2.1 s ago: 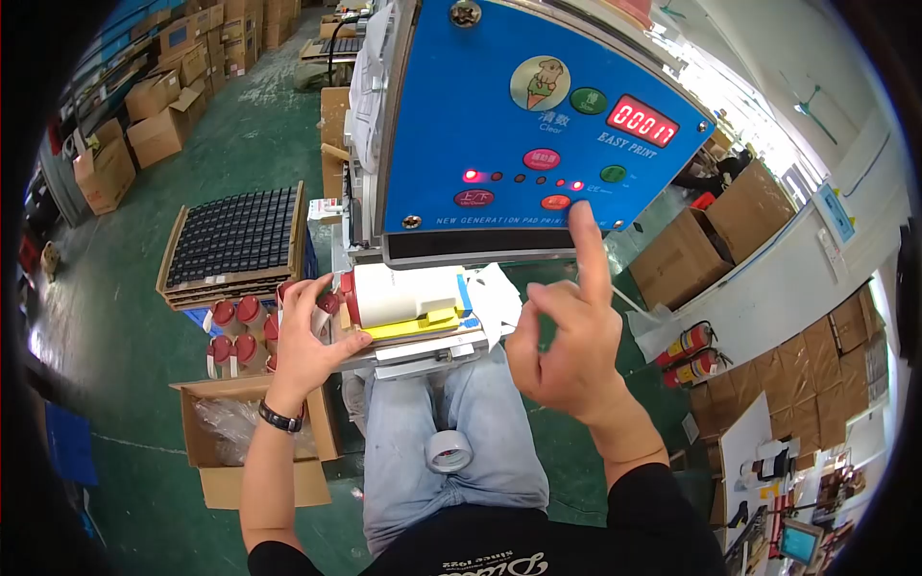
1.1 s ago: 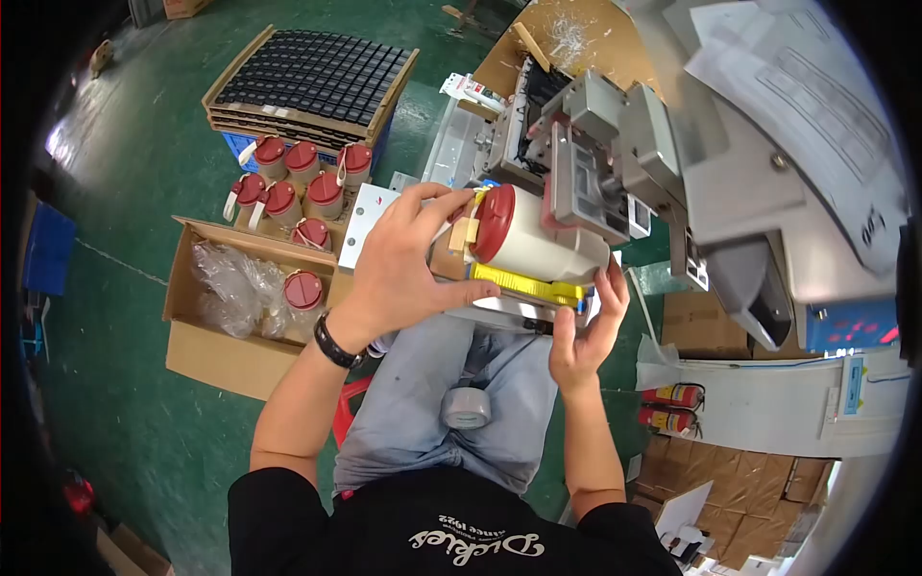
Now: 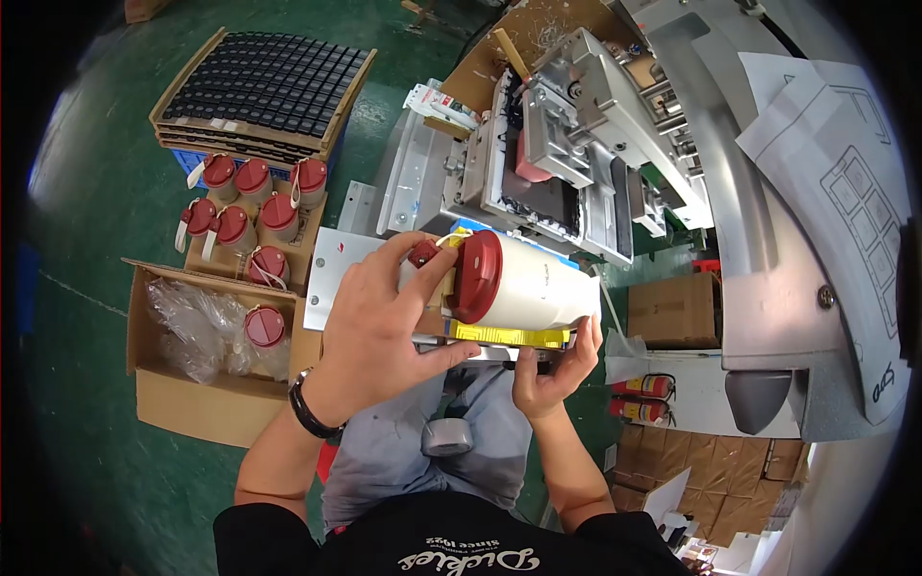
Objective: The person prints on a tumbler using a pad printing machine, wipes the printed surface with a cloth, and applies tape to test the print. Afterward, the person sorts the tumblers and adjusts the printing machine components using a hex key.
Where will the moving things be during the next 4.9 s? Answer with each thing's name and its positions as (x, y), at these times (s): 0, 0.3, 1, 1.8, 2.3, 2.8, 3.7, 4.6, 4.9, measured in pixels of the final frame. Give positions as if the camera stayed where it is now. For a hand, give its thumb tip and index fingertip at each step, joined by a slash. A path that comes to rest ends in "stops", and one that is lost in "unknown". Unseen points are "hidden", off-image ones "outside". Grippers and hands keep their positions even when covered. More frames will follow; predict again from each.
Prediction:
cream tumbler with red lid: (524, 284) (522, 286) (509, 289) (530, 286) (573, 359) (377, 521) (432, 496) (519, 289) (522, 285)
left hand: (462, 346)/(456, 250) (461, 345)/(457, 253) (465, 348)/(457, 253) (494, 339)/(473, 227) (514, 406)/(556, 282) (334, 554)/(397, 507) (382, 537)/(428, 473) (451, 340)/(465, 232) (450, 345)/(459, 239)
right hand: (527, 348)/(581, 318) (526, 349)/(583, 318) (526, 350)/(582, 319) (524, 345)/(581, 317) (567, 426)/(650, 379) (409, 560)/(384, 494) (450, 512)/(491, 455) (559, 328)/(583, 272) (550, 327)/(586, 277)

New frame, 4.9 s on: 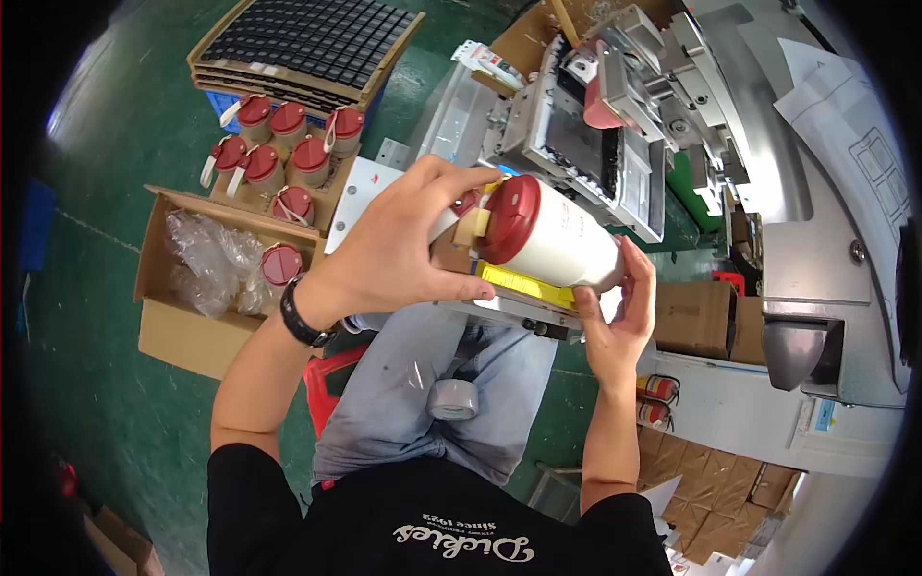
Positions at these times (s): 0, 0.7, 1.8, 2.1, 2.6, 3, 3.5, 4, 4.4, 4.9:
cream tumbler with red lid: (555, 238) (556, 236) (557, 240) (559, 239) (559, 292) (362, 393) (332, 396) (341, 418) (414, 422) (427, 409)
left hand: (475, 288)/(499, 179) (513, 265)/(516, 177) (511, 276)/(499, 171) (515, 280)/(495, 170) (526, 370)/(521, 175) (274, 467)/(343, 254) unknown
right hand: (576, 288)/(618, 242) (563, 304)/(616, 266) (546, 309)/(618, 274) (545, 306)/(618, 272) (537, 397)/(626, 324) (381, 466)/(412, 376) (365, 473)/(393, 398) (378, 474)/(396, 404) (584, 384)/(595, 358) (716, 411)/(743, 411)

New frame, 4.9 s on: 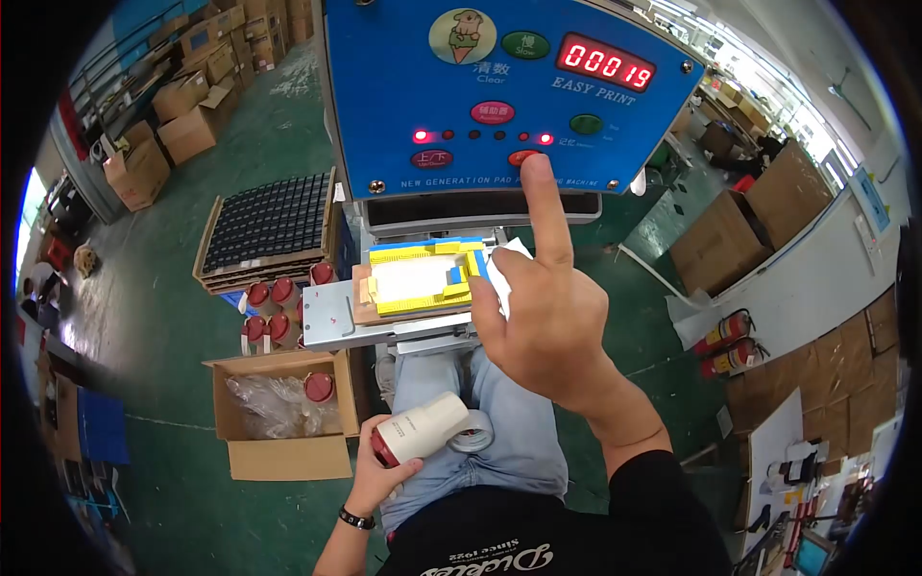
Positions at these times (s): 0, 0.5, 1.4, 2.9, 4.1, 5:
cream tumbler with red lid: (419, 429) (370, 426) (360, 427) (453, 437) (467, 452) (448, 421)
white cloth: (507, 266) (507, 266) (507, 266) (536, 371) (501, 419) (512, 431)
left hand: (418, 464)/(389, 417) (363, 458)/(349, 433) (356, 445)/(343, 426) (433, 467)/(417, 418) (483, 398)/(477, 379) (455, 463)/(415, 422)
right hand: (501, 285)/(498, 265) (489, 442)/(476, 422) unknown

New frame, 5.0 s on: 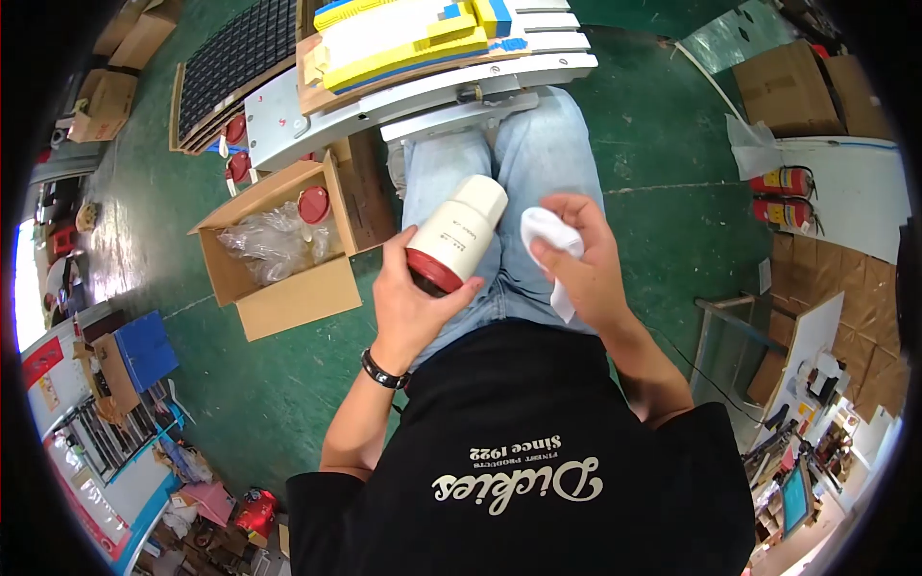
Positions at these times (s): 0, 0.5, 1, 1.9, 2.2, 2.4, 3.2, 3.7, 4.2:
cream tumbler with red lid: (457, 235) (470, 229) (471, 231) (477, 237) (473, 232) (473, 233) (472, 231) (472, 239) (475, 238)
white cloth: (553, 249) (487, 270) (491, 240) (499, 214) (547, 213) (538, 233) (483, 261) (480, 239) (490, 219)
left hand: (473, 290)/(415, 235) (487, 288)/(428, 240) (488, 287)/(433, 237) (494, 284)/(448, 233) (492, 285)/(437, 233) (491, 285)/(438, 235) (489, 284)/(443, 232) (487, 286)/(453, 229) (486, 287)/(447, 217)
right hand: (534, 254)/(533, 225) (496, 278)/(482, 247) (491, 273)/(475, 249) (498, 222)/(502, 213) (535, 213)/(543, 203) (525, 246)/(532, 232) (496, 246)/(479, 229) (505, 232)/(485, 221) (505, 229)/(486, 217)

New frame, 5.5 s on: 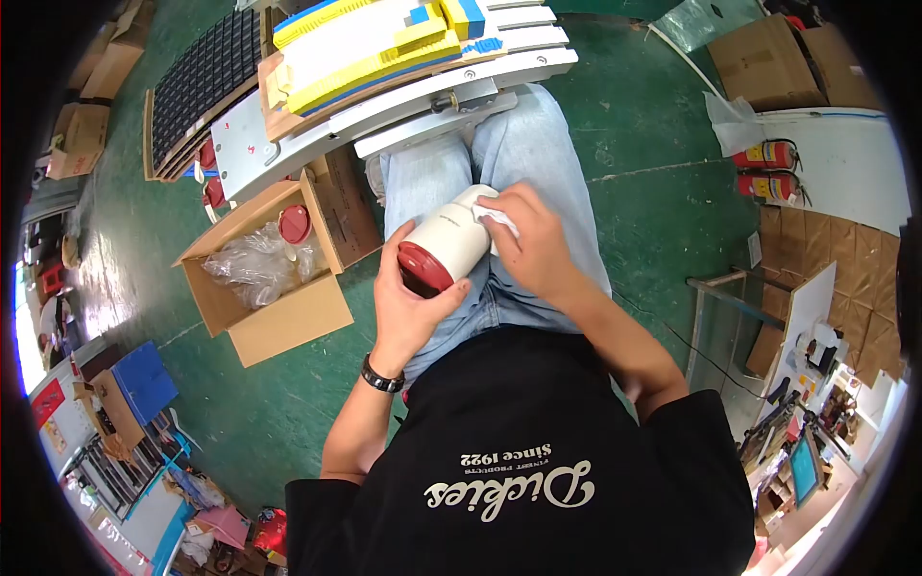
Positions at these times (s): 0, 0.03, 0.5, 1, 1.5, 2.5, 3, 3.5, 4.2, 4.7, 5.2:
cream tumbler with red lid: (448, 240) (449, 241) (430, 241) (404, 249) (426, 234) (396, 228) (375, 263) (376, 252) (366, 267) (406, 290) (407, 287)
white cloth: (496, 220) (498, 219) (476, 304) (461, 295) (421, 286) (517, 192) (486, 313) (486, 313) (468, 300) (459, 264) (442, 259)
left hand: (461, 291)/(412, 228) (461, 292)/(411, 228) (437, 298)/(344, 236) (426, 310)/(325, 260) (435, 302)/(354, 237) (421, 312)/(344, 232) (352, 376)/(276, 228) (410, 351)/(298, 237) (384, 336)/(306, 266) (424, 339)/(364, 290) (426, 337)/(365, 292)
right hand: (493, 231)/(480, 206) (499, 227)/(487, 202) (487, 309)/(467, 289) (482, 298)/(445, 280) (433, 295)/(390, 280) (510, 236)/(489, 210) (502, 294)/(500, 179) (407, 218)/(397, 116) (461, 297)/(458, 271) (450, 270)/(437, 253) (443, 276)/(426, 269)

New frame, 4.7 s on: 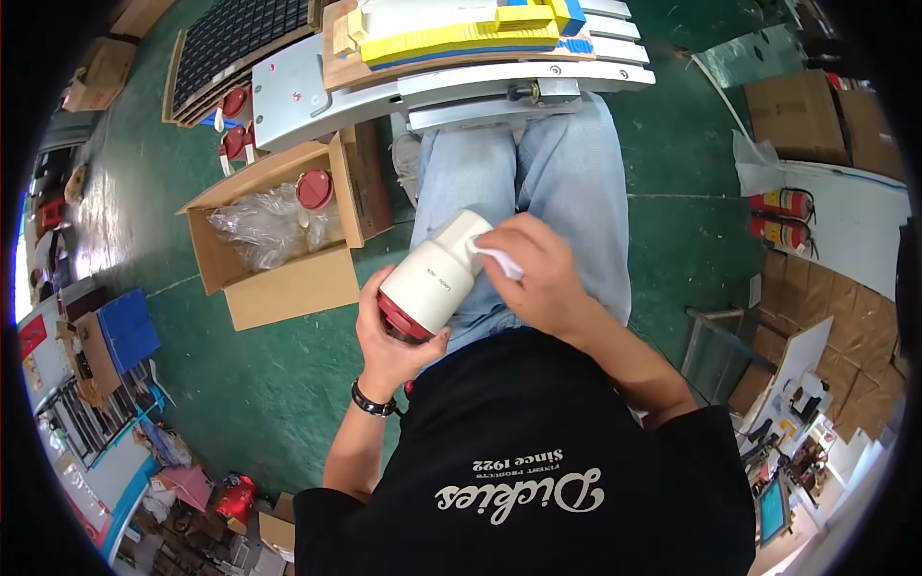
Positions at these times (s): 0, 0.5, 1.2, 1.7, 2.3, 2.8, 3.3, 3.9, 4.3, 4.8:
cream tumbler with red lid: (435, 276) (436, 274) (423, 265) (517, 228) (513, 110) outside outside outside outside outside
white cloth: (497, 259) (477, 251) (531, 284) stops
left hand: (444, 331)/(390, 270) (446, 329)/(390, 272) (427, 366)/(335, 239) (463, 355)/(412, 177) (386, 192)/(352, 43) (355, 60)/outside (367, 54)/outside (378, 33)/outside (351, 54)/outside (394, 259)/(368, 226)
right hand: (491, 264)/(482, 244) (481, 269)/(467, 259) (549, 290)/(563, 214) (552, 275)/(548, 147) (551, 189)/(555, 37) (501, 23)/outside (511, 14)/outside (527, 45)/outside (521, 67)/outside (637, 199)/(659, 156)

